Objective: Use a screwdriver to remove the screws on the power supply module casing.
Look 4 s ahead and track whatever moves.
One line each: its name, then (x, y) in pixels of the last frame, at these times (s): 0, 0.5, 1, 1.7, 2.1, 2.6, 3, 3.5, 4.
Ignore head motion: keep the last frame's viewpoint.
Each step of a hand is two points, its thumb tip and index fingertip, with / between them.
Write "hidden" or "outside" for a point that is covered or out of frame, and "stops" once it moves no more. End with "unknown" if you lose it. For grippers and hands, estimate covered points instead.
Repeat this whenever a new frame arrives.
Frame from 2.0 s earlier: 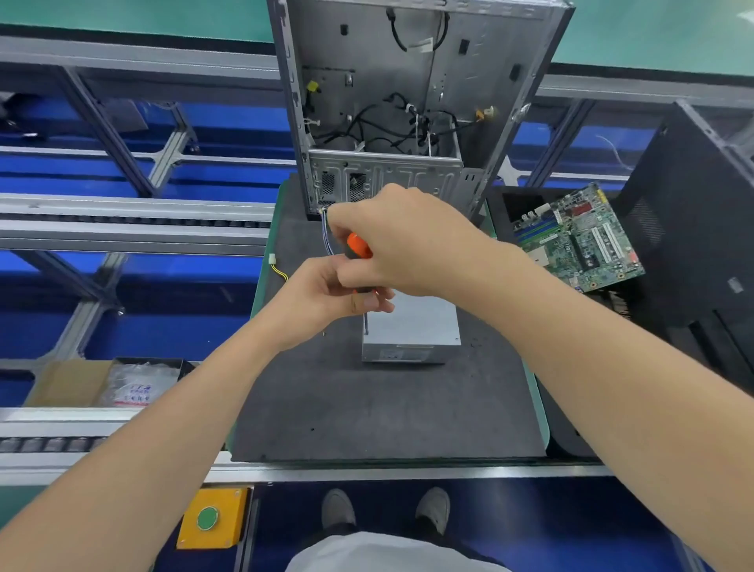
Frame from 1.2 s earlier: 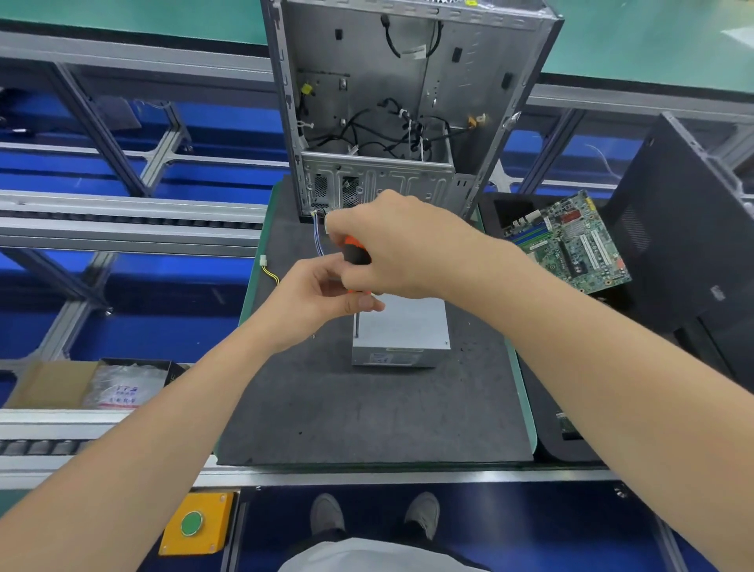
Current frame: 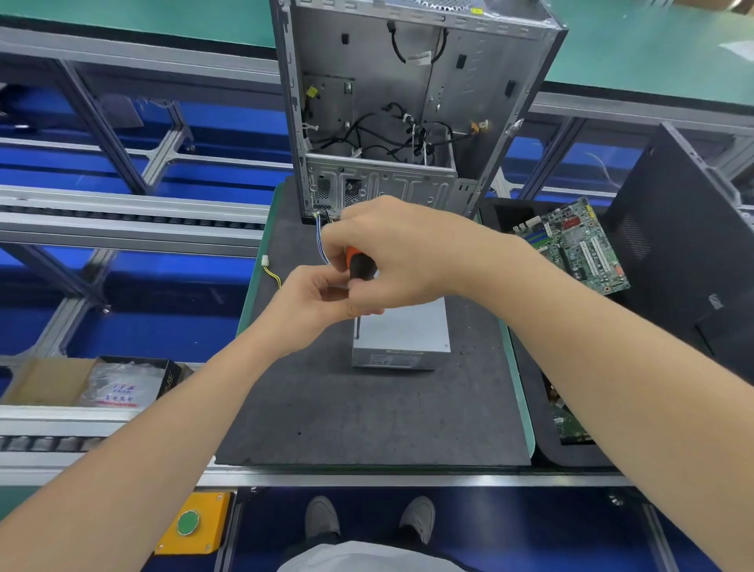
orange and black screwdriver: (360, 269) (356, 268) (354, 259) (358, 281) (362, 276) (363, 283) (363, 269) (370, 247) (377, 250)
small silver screw: hidden hidden hidden hidden hidden hidden (360, 333) (314, 332) (312, 336)
left hand: (372, 305)/(374, 299) (374, 297)/(377, 289) (374, 303)/(377, 294) (376, 304)/(378, 290) (377, 302)/(378, 294) (365, 326)/(372, 303) (358, 340)/(355, 338) (307, 326)/(308, 332) (302, 332)/(310, 331)
right hand: (355, 288)/(349, 270) (362, 284)/(349, 269) (332, 255)/(361, 240) (328, 251)/(373, 243) (371, 289)/(358, 283) (337, 259)/(360, 249) (358, 282)/(351, 271) (363, 260)/(360, 247) (368, 262)/(367, 250)

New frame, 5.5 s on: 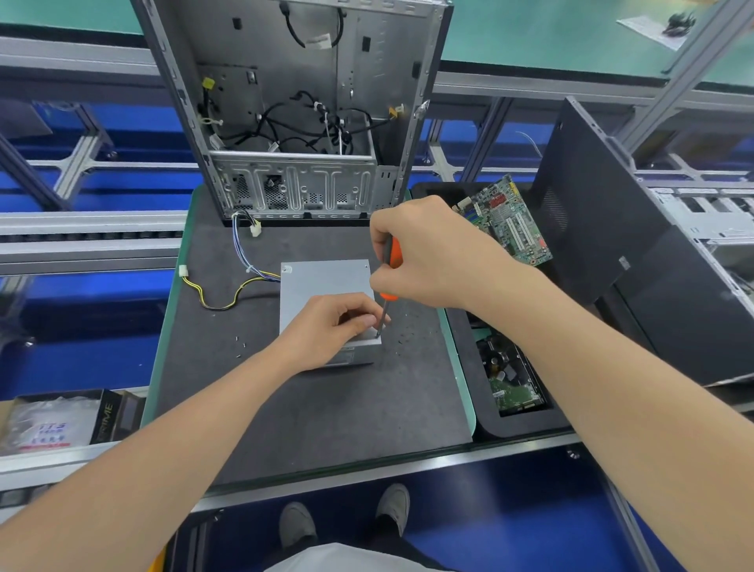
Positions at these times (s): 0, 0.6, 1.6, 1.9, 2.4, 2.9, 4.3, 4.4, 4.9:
orange and black screwdriver: (391, 262) (386, 271) (389, 268) (386, 259) (396, 265) (410, 261) (402, 262) (391, 257) (402, 263)
left hand: (369, 315)/(384, 324) (377, 309)/(404, 304) (395, 287)/(407, 301) (385, 292)/(396, 317) (395, 293)/(407, 313) (400, 285)/(415, 285) (391, 287)/(404, 305) (388, 285)/(402, 307) (396, 288)/(407, 301)
right hand: (384, 271)/(387, 261) (370, 257)/(388, 256) (379, 271)/(396, 265) (374, 254)/(398, 252) (381, 271)/(395, 265) (398, 265)/(416, 261) (385, 275)/(402, 265) (373, 259)/(401, 252) (384, 268)/(403, 261)

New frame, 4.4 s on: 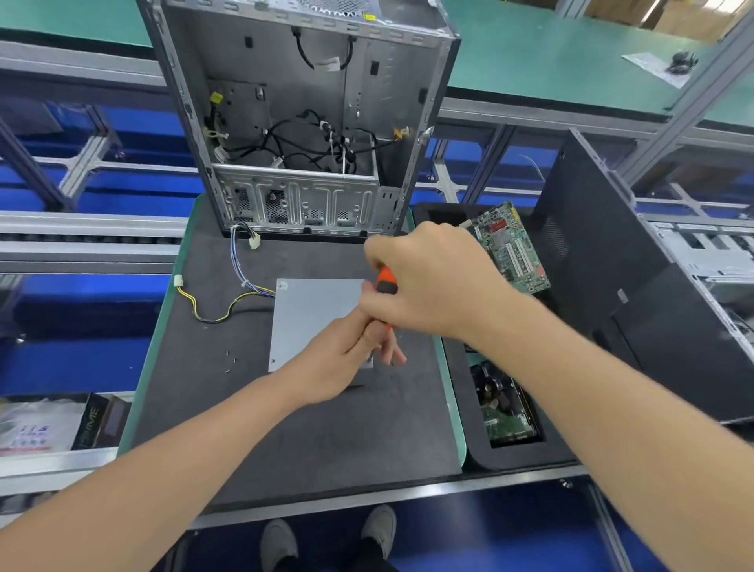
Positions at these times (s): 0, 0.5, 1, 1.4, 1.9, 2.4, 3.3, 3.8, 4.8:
orange and black screwdriver: (386, 284) (397, 291) (374, 300) (374, 293) (373, 285) (387, 294) (382, 281) (379, 274) (391, 288)
left hand: (383, 311)/(395, 334) (390, 316)/(401, 329) (377, 315)/(392, 344) (381, 313)/(395, 342) (378, 315)/(382, 355) (376, 314)/(389, 344) (382, 318)/(393, 341) (380, 311)/(395, 334) (381, 316)/(397, 308)
right hand: (368, 286)/(396, 280) (378, 296)/(398, 290) (365, 300)/(381, 299) (361, 265)/(398, 274) (357, 286)/(376, 279) (373, 305)/(386, 296) (361, 264)/(393, 272) (362, 270)/(395, 269) (370, 292)/(383, 282)

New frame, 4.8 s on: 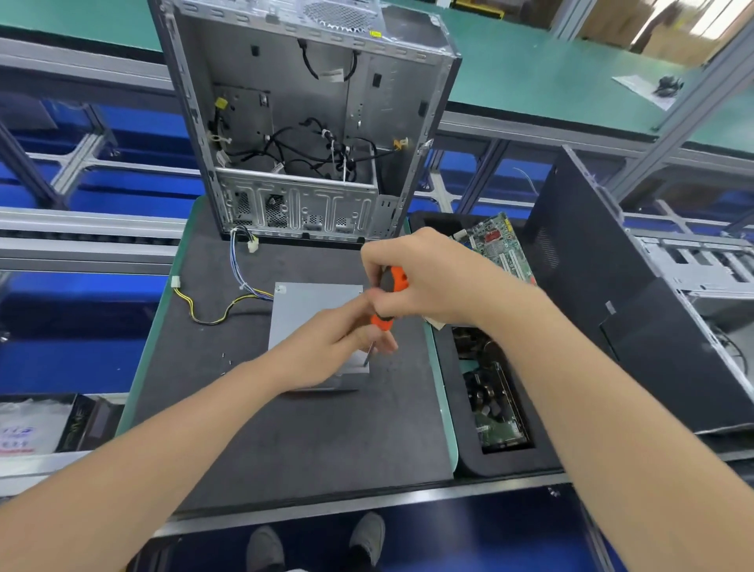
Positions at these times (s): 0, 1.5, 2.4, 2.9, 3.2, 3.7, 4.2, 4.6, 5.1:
orange and black screwdriver: (390, 295) (378, 303) (386, 289) (381, 319) (382, 297) (381, 290) (377, 302) (375, 304) (380, 288)
left hand: (380, 321)/(396, 314) (386, 333)/(388, 329) (383, 324)/(388, 325) (381, 328)/(389, 326) (375, 322)/(389, 323) (377, 325)/(382, 322) (385, 323)/(383, 325) stops
right hand: (370, 298)/(383, 288) (352, 276)/(390, 274) (373, 309)/(380, 284) (360, 279)/(403, 275) (371, 330)/(371, 298) (366, 296)/(380, 279) (348, 279)/(396, 268) (378, 326)/(365, 311) (368, 300)/(371, 290)

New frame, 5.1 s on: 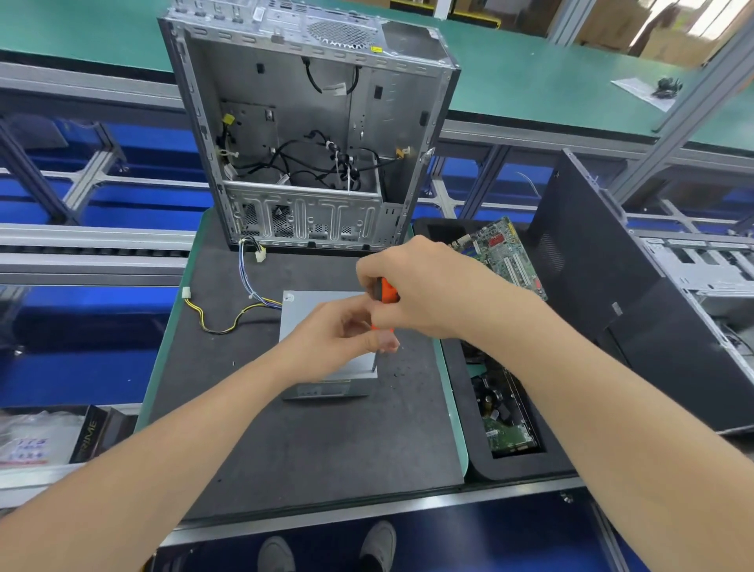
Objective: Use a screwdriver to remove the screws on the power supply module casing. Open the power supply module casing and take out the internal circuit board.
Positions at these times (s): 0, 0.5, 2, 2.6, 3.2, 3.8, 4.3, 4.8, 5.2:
orange and black screwdriver: (386, 294) (384, 319) (408, 311) (335, 280) (299, 280) (399, 314) (401, 367) stops
gray power supply with cables: (313, 311) (313, 311) (313, 311) (313, 311) (313, 311) (313, 311) (331, 344) (322, 346) (291, 342)
small silver screw: hidden hidden (379, 366) (252, 308) (237, 371) hidden hidden hidden hidden
left hand: (396, 334)/(395, 329) (398, 342)/(393, 335) (383, 371)/(364, 365) (244, 313)/(248, 319) (235, 374)/(234, 375) (281, 323)/(274, 336) (316, 398)/(323, 297) (312, 398)/(317, 308) (296, 366)/(271, 303)
right hand: (375, 306)/(378, 296) (354, 284)/(398, 283) (393, 295)/(404, 292) (336, 261)/(346, 262) (320, 255)/(323, 261) (405, 323)/(408, 312) (333, 388)/(324, 285) (340, 393)/(308, 285) (305, 371)/(306, 280)

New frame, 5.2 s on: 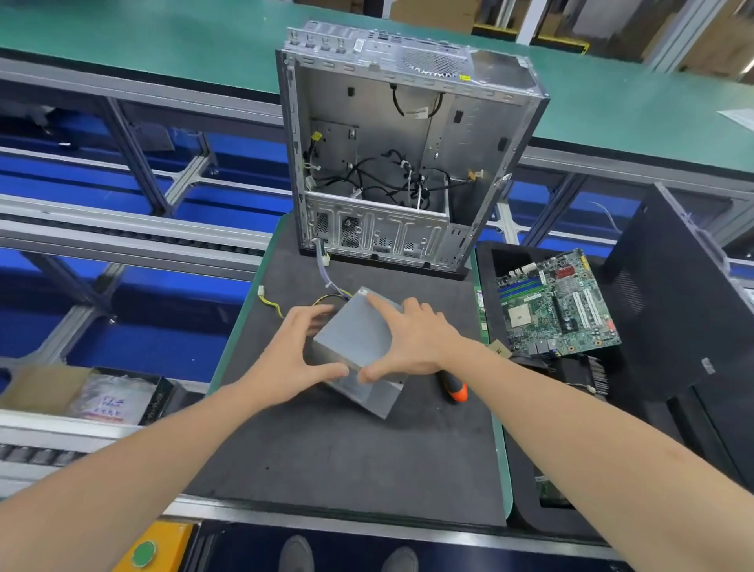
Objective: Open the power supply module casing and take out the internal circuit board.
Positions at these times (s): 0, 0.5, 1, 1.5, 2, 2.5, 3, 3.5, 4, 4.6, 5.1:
orange and black screwdriver: (450, 382) (450, 382) (450, 382) (450, 382) (450, 382) (450, 382) (483, 340) (465, 347) (459, 329) stops
gray power supply with cables: (359, 349) (372, 335) (387, 346) (382, 343) (381, 377) (399, 382) (402, 382) (403, 382) (395, 360) (398, 339) (394, 342)
left hand: (350, 372)/(335, 309) (372, 387)/(335, 280) (370, 394)/(357, 281) (375, 406)/(346, 284) (341, 410)/(351, 375) (381, 351)/(389, 357) (382, 347)/(386, 347) (379, 352)/(388, 348) (376, 320)/(377, 321) (362, 312)/(358, 331) (356, 335)/(356, 339)
right hand: (359, 378)/(369, 291) (389, 330)/(384, 340) (402, 339)/(390, 344) (383, 335)/(392, 330) (380, 421)/(390, 325) (423, 370)/(431, 376) (489, 364)/(495, 362) (466, 357)/(484, 378) (437, 327)/(426, 347) (435, 325)/(442, 329) (427, 347)/(439, 324)

